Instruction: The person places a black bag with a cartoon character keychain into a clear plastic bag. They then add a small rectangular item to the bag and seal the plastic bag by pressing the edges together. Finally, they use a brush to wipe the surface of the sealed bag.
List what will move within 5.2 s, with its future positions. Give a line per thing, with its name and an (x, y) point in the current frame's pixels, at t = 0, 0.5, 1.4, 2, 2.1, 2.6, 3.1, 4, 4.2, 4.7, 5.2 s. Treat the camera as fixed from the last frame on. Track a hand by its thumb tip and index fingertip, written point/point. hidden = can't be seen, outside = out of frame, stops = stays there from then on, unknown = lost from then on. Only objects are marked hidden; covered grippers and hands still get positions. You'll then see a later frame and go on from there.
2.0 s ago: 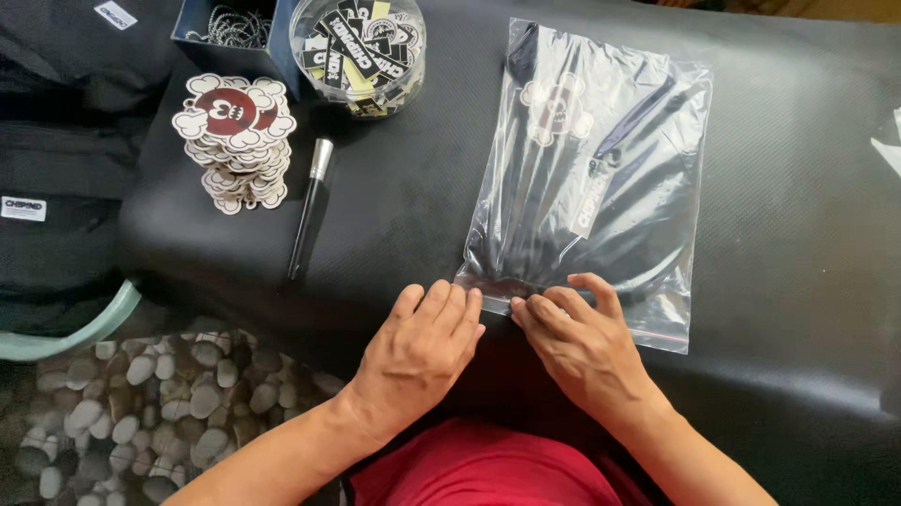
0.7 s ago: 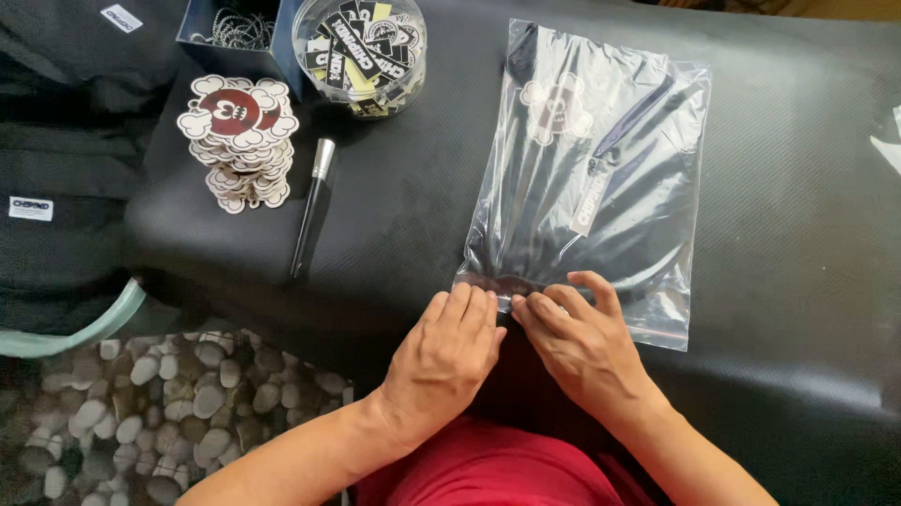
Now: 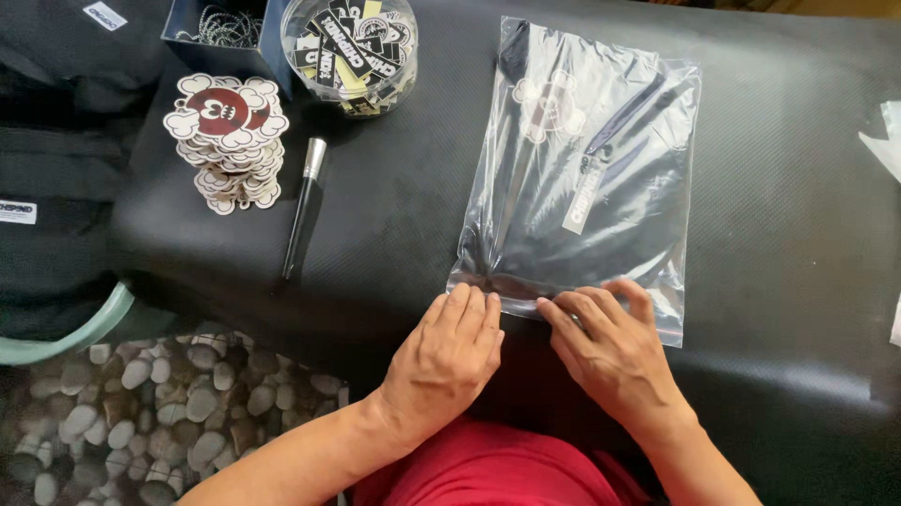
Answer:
left hand: (500, 331)/(496, 295) (501, 333)/(496, 293) (504, 327)/(500, 295) (505, 332)/(511, 301) (507, 331)/(512, 299) (510, 326)/(512, 296) (508, 329)/(515, 302) (511, 331)/(492, 295) (511, 332)/(483, 293) (493, 338)/(454, 289) (515, 346)/(497, 294)

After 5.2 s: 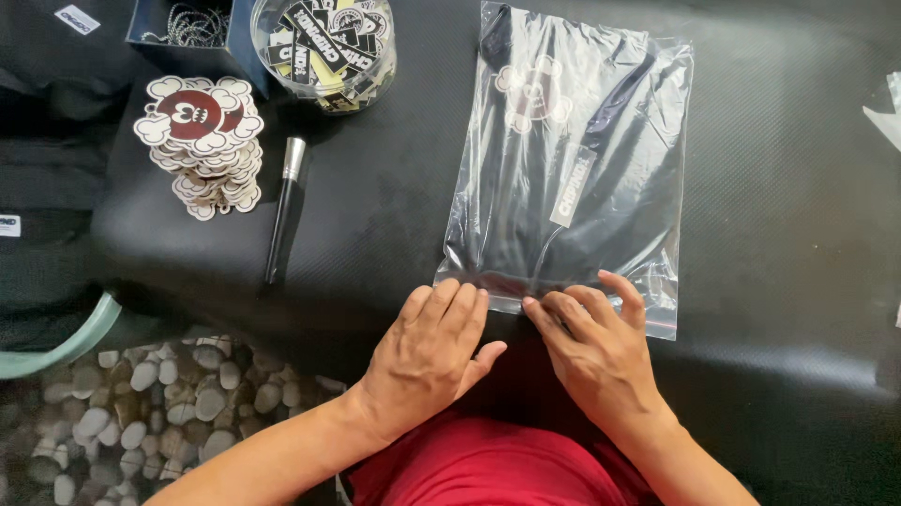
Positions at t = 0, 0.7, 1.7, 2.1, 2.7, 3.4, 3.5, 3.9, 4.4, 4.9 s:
left hand: (505, 344)/(485, 291) (490, 345)/(457, 287) (457, 295)/(442, 272) (460, 285)/(449, 251) (461, 306)/(439, 250) (473, 297)/(483, 292) (474, 297)/(484, 291) (483, 302)/(491, 294) (489, 302)/(497, 294) (481, 297)/(485, 291)
right hand: (548, 306)/(528, 303) (549, 306)/(530, 302) (556, 307)/(536, 304) (503, 321)/(520, 308) (496, 295)/(501, 302) (502, 293)/(504, 299) (502, 292)/(504, 299) (501, 290)/(505, 301) (501, 292)/(507, 301) (530, 295)/(531, 302)

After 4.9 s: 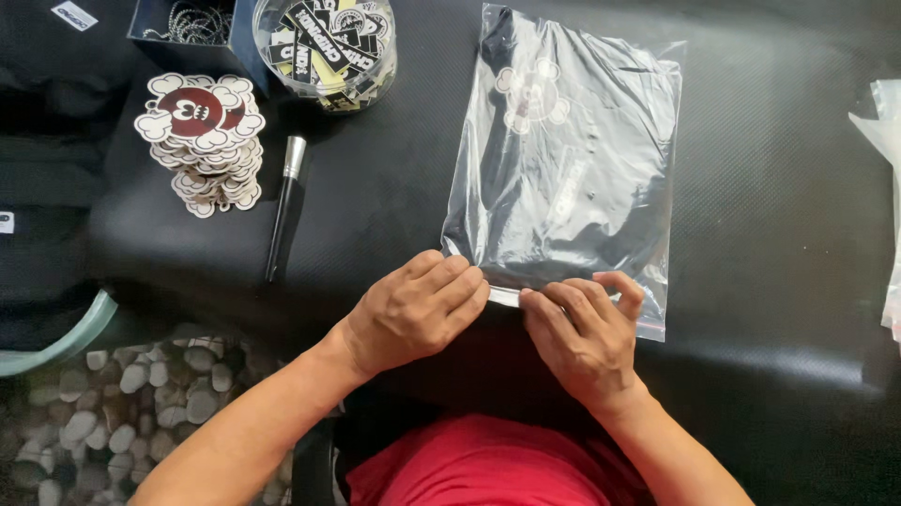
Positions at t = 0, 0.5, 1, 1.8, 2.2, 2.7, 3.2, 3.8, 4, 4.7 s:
left hand: (482, 293)/(485, 288) (493, 297)/(495, 294) (502, 293)/(505, 290) (508, 296)/(512, 292) (512, 293)/(508, 295) (507, 298)/(507, 295) (512, 297)/(508, 294) (533, 303)/(526, 304) (537, 304)/(527, 306) (529, 302)/(526, 302)
right hand: (530, 292)/(530, 299) (527, 293)/(526, 300) (525, 293)/(526, 300) (521, 291)/(527, 299) (543, 296)/(540, 298) (545, 295)/(547, 304) stops

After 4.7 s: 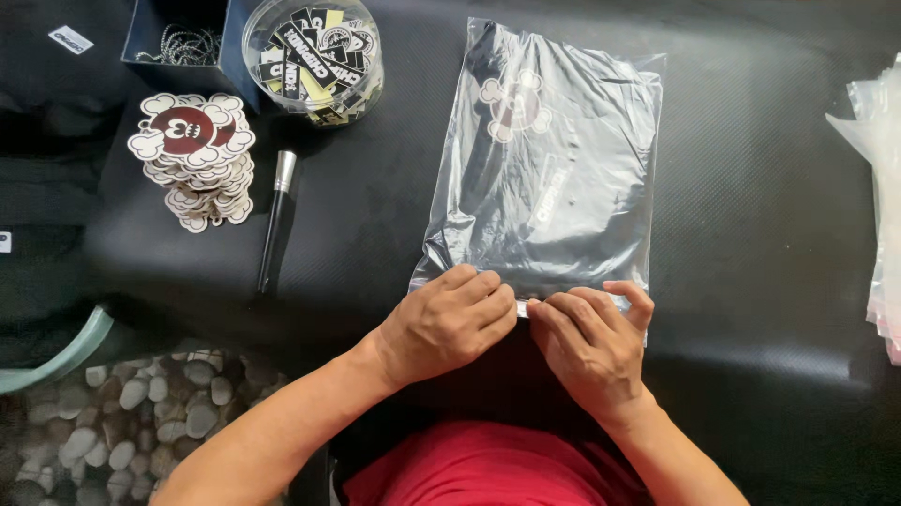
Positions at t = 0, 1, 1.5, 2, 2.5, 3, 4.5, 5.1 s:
clear zip bag with black pouch inside: (542, 180) (542, 175) (540, 174) (539, 170) (537, 167) (539, 166) (556, 149) (556, 145)
left hand: (514, 307)/(512, 307) (509, 304)/(506, 305) (502, 300)/(499, 299) (497, 297)/(495, 295) (500, 291)/(499, 290) (499, 288)/(500, 286) (484, 270)/(486, 269) (487, 290)/(474, 273)
right hand: (535, 301)/(538, 309) (555, 306)/(557, 314) (566, 304)/(568, 313) (586, 307)/(585, 315) (609, 309)/(615, 314) (633, 307)/(641, 312) (629, 312)/(653, 286) (639, 297)/(638, 296)

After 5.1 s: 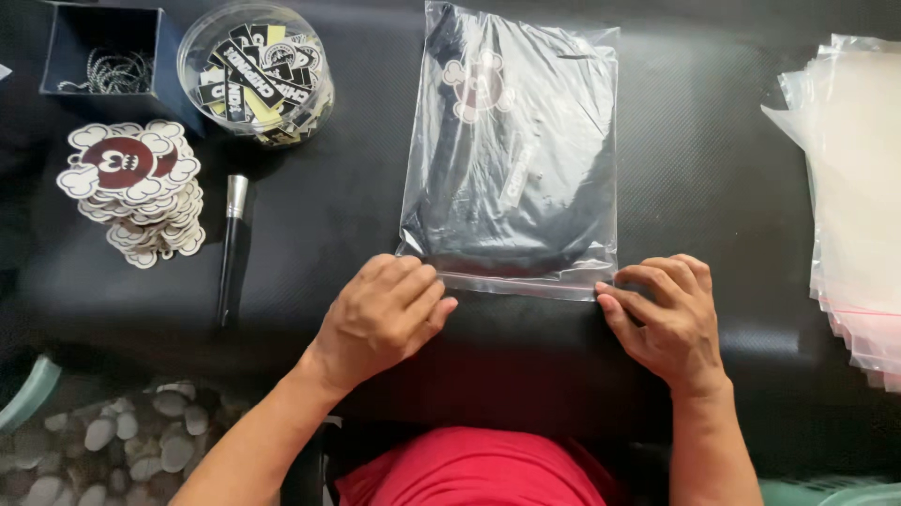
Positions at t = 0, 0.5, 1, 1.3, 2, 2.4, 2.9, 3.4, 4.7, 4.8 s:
black makeup brush: (232, 233) (232, 233) (232, 233) (232, 233) (445, 233) (536, 174) (516, 126) (660, 88) (635, 65) (546, 74)
left hand: (455, 301)/(441, 285) (437, 278)/(438, 264) (333, 243)/(315, 233) (238, 283)/(198, 273) (433, 313)/(424, 305) (476, 299)/(457, 263) stops
right hand: (603, 294)/(602, 293) (609, 287)/(606, 291) (622, 288)/(627, 283) (627, 277)/(632, 273) (439, 284)/(408, 258) (543, 149)/(524, 171) (516, 114)/(511, 120) (676, 62)/(647, 75) (615, 73)/(617, 57) (554, 63)/(540, 57)

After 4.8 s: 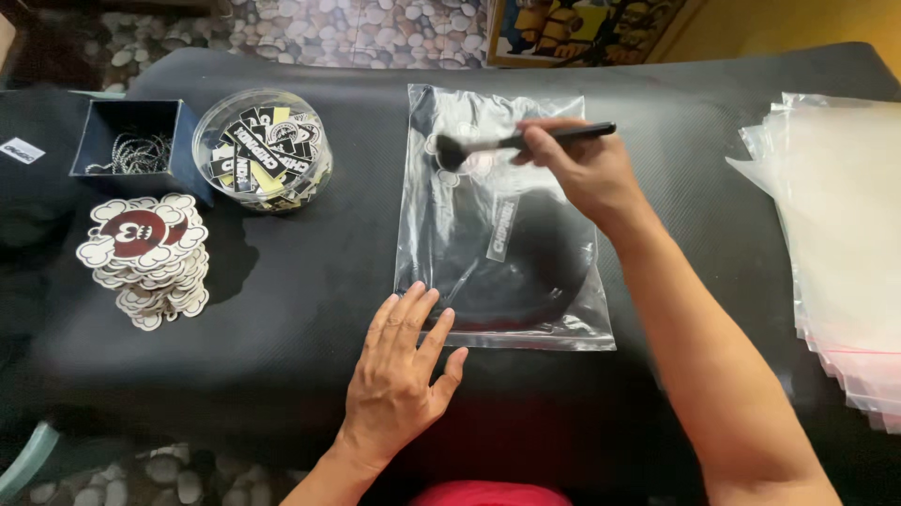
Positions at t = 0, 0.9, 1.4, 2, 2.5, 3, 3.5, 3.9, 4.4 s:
clear zip bag with black pouch inside: (501, 215) (501, 215) (501, 215) (501, 215) (501, 215) (501, 219) (520, 226) (594, 184) (505, 271)
black makeup brush: (524, 141) (499, 153) (469, 269) (590, 237) (719, 253) (666, 277) (679, 270) (822, 238) (679, 196)
left hand: (464, 345)/(450, 314) (465, 347)/(451, 314) (456, 343)/(416, 293) (454, 340)/(427, 301) (456, 341)/(435, 305) (374, 292)/(405, 266) (405, 267)/(423, 256) (366, 82)/(377, 88) (426, 148)/(426, 169)
right hand: (528, 132)/(517, 127) (492, 161)/(482, 153) (473, 273)/(457, 266) (588, 237)/(581, 234) (724, 212)/(746, 255) (602, 286)/(596, 249) (647, 257)/(628, 241) (841, 127)/(838, 162) (659, 135)/(640, 158)

